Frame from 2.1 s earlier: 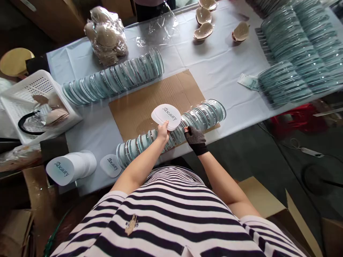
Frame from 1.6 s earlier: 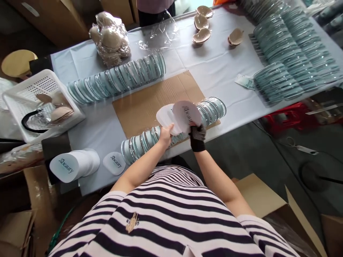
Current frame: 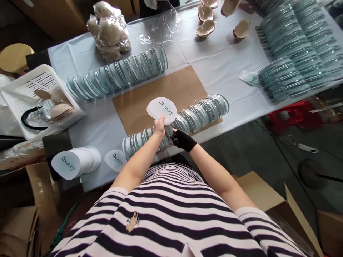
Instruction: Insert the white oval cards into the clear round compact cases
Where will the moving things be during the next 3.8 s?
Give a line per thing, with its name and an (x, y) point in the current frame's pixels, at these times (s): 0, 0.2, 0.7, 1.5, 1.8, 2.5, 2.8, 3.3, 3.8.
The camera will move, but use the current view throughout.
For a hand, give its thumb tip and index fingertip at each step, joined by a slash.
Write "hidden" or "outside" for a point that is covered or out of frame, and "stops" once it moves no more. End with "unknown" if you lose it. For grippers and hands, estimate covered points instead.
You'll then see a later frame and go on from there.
small bunch of white oval cards: (162, 110) (165, 109) (150, 116) (151, 119) (152, 119) (151, 119) (152, 120) (141, 127) (141, 121)
white oval card: hidden hidden (161, 116) (172, 146) (168, 139) hidden hidden hidden hidden
white oval card: hidden hidden hidden hidden hidden hidden hidden (159, 120) (161, 151)
left hand: (165, 115)/(163, 112) (167, 115)/(166, 111) (161, 122)/(160, 117) (153, 122)/(151, 117) (153, 123)/(152, 118) (154, 123)/(152, 118) (156, 125)/(154, 121) (145, 129)/(143, 125) (143, 124)/(141, 120)
right hand: (173, 131)/(173, 134) (173, 131)/(174, 135) (169, 119)/(169, 115) (176, 149)/(178, 148) (168, 143)/(171, 141) (165, 143)/(164, 143) (169, 128)/(170, 123) (166, 124)/(165, 123) (165, 161)/(166, 155)

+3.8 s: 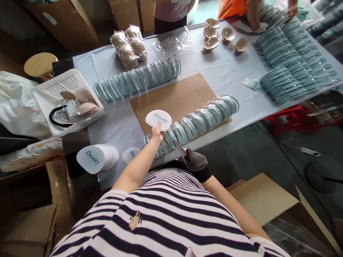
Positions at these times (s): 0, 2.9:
small bunch of white oval cards: (159, 120) (159, 127)
left hand: (161, 122)/(158, 119) (160, 132)/(160, 130)
right hand: (185, 155)/(184, 151) (177, 132)/(174, 131)

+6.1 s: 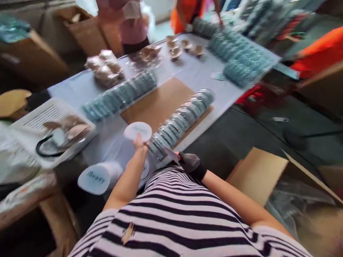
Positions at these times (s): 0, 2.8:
small bunch of white oval cards: (138, 131) (132, 179)
left hand: (139, 132)/(139, 132) (134, 181)/(132, 182)
right hand: (177, 158)/(172, 155) (193, 152)/(196, 155)

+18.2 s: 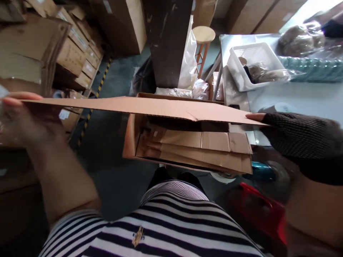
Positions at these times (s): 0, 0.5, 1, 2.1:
flat brown cardboard sheet: (147, 109) (162, 118) (172, 124) hidden

